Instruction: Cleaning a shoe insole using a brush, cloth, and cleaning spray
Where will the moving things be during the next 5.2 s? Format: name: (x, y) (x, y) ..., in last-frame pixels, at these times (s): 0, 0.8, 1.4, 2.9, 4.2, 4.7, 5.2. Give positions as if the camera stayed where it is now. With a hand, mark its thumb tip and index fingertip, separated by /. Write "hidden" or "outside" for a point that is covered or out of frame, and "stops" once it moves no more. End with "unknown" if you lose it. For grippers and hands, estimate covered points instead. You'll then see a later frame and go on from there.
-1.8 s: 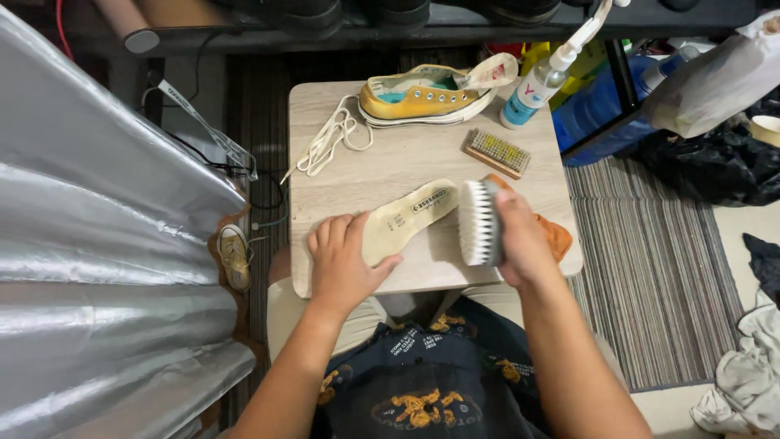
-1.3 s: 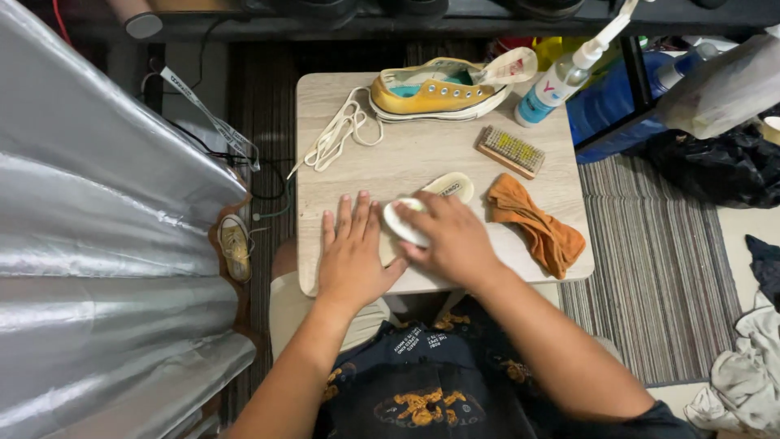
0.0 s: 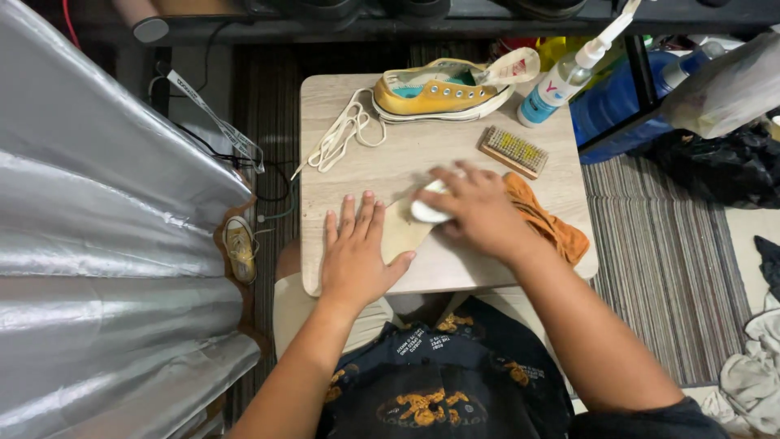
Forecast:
white and grey scrub brush: (441, 200) (440, 205) (432, 220) (428, 209) (418, 212) (414, 210) (411, 212)
right hand: (447, 229)/(418, 195) (413, 231)/(419, 205) (398, 253)/(405, 226) (393, 234)/(405, 205) (383, 243)/(384, 208) (376, 246)/(376, 211) (369, 243)/(372, 207)

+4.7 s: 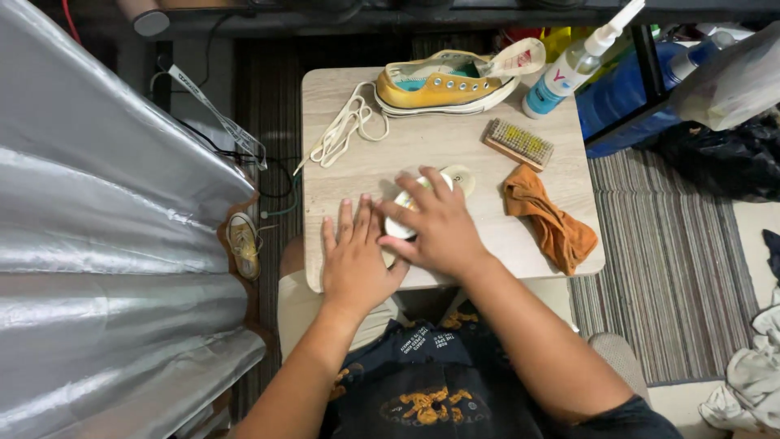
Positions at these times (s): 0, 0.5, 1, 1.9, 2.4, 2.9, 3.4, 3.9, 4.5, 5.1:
cream Converse insole: (402, 223) (401, 222) (403, 223) (416, 214) (394, 231) stops
white and grey scrub brush: (418, 205) (414, 207) (418, 202) (474, 168) (400, 208) (414, 190) (428, 177) (434, 172) (403, 202) (409, 212)
left hand: (408, 258)/(376, 206) (409, 258)/(377, 205) (409, 259)/(377, 206) (402, 299)/(397, 254) (397, 305)/(388, 256) (374, 294)/(388, 256) (376, 293)/(387, 256) (380, 289)/(389, 256) (375, 290)/(388, 253) (373, 294)/(388, 257)
right hand: (379, 241)/(379, 206) (373, 238)/(375, 203) (379, 233)/(383, 196) (440, 185)/(457, 145) (362, 244)/(374, 191) (378, 219)/(396, 192) (393, 201)/(406, 174) (398, 190)/(411, 160) (370, 239)/(382, 207) (379, 253)/(384, 218)

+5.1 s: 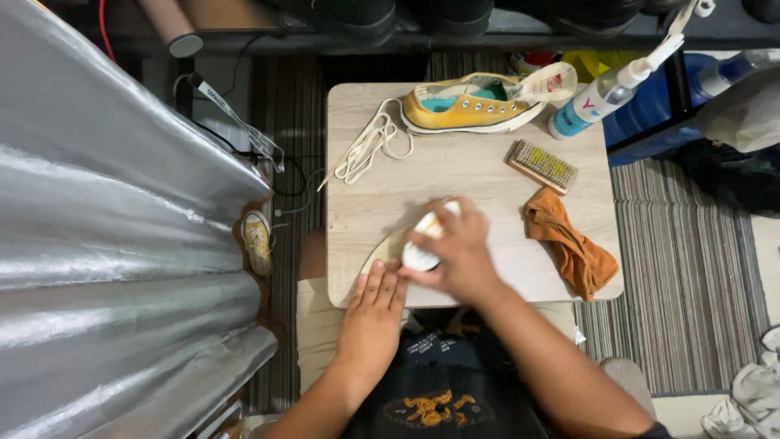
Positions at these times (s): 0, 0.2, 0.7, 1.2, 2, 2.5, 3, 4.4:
white and grey scrub brush: (430, 234) (493, 196) (484, 208) (495, 200) (427, 251) (424, 247) (419, 234) (449, 212)
right hand: (398, 272)/(405, 239) (458, 215)/(470, 187) (449, 230)/(462, 199) (461, 219)/(473, 190) (397, 294)/(397, 258) (390, 284)/(395, 251) (384, 270)/(386, 234) (412, 241)/(421, 205)

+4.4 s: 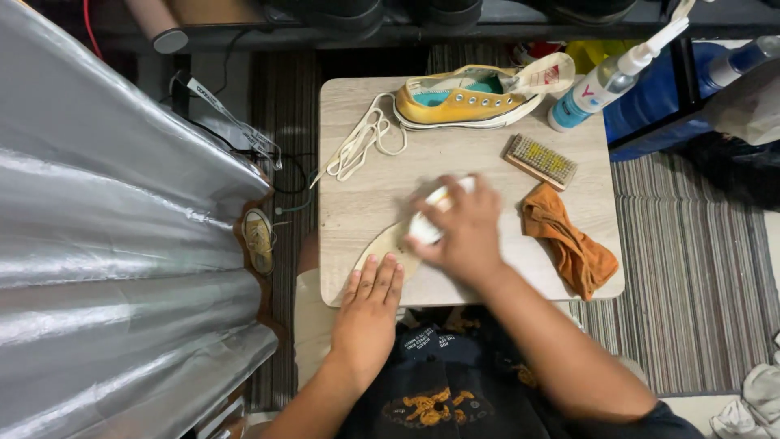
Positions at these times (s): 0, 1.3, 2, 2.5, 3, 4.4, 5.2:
cream Converse insole: (403, 240) (405, 239) (407, 240) (412, 236) (400, 267) (388, 230) (391, 228)
white and grey scrub brush: (440, 210) (451, 193) (496, 175) (486, 183) (493, 176) stops
orange cloth: (568, 241) (568, 241) (568, 241) (568, 241) (535, 234) (426, 232) (415, 261)
left hand: (384, 305)/(400, 268) (380, 306)/(399, 268) (382, 305)/(399, 267) (422, 264)/(411, 217) (413, 253)/(360, 211) (377, 244)/(360, 217) (378, 225)/(378, 189)
right hand: (404, 239)/(413, 202) (418, 213)/(424, 181) (458, 182)/(484, 151) (481, 151)/(498, 164) (549, 205)/(563, 190) (417, 248)/(421, 218) (422, 288)/(410, 272)

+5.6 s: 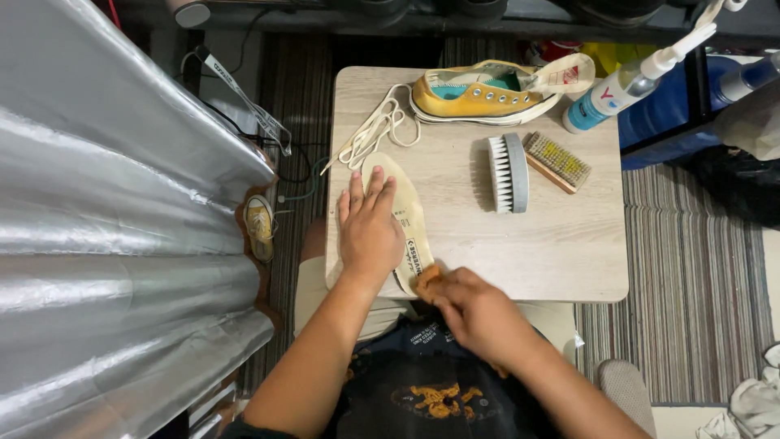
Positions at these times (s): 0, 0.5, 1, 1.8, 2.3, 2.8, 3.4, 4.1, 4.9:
cream Converse insole: (403, 223) (402, 224) (403, 226) (404, 224) (404, 224) (404, 224) (426, 222) (418, 211) (428, 217)
orange cloth: (430, 282) (413, 204) (433, 271) (475, 311) (438, 311) (415, 283) (493, 263) (448, 224) (495, 261)
left hand: (389, 217)/(391, 179) (390, 218)/(393, 182) (389, 217)/(392, 181) (448, 281)/(447, 255) (462, 332)/(445, 286) (412, 280)/(413, 272) (415, 251)/(421, 200) (420, 173)/(429, 154) (418, 173)/(430, 150)
right hand: (441, 305)/(425, 288) (415, 228)/(404, 212) (443, 300)/(423, 283) (475, 277)/(456, 265) (450, 287)/(448, 282) (404, 334)/(413, 283) (491, 272)/(489, 244) (425, 242)/(421, 223) (495, 277)/(495, 267)

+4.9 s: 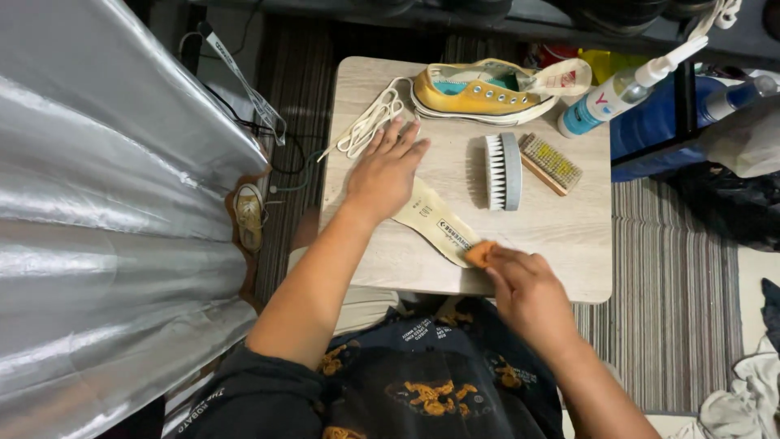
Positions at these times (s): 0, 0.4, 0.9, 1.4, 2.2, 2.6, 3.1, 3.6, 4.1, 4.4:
orange cloth: (485, 256) (450, 213) (486, 256) (439, 213) (499, 277) (450, 216) (476, 251) (452, 230) (471, 241) (504, 272)
right hand: (485, 270)/(485, 260) (422, 221)/(411, 204) (477, 275)/(461, 259) (422, 224)/(415, 208) (487, 291)/(475, 276) (446, 239)/(425, 214) (470, 275)/(452, 251) (455, 248)/(440, 229) (465, 265)/(451, 240) (497, 291)/(483, 269)

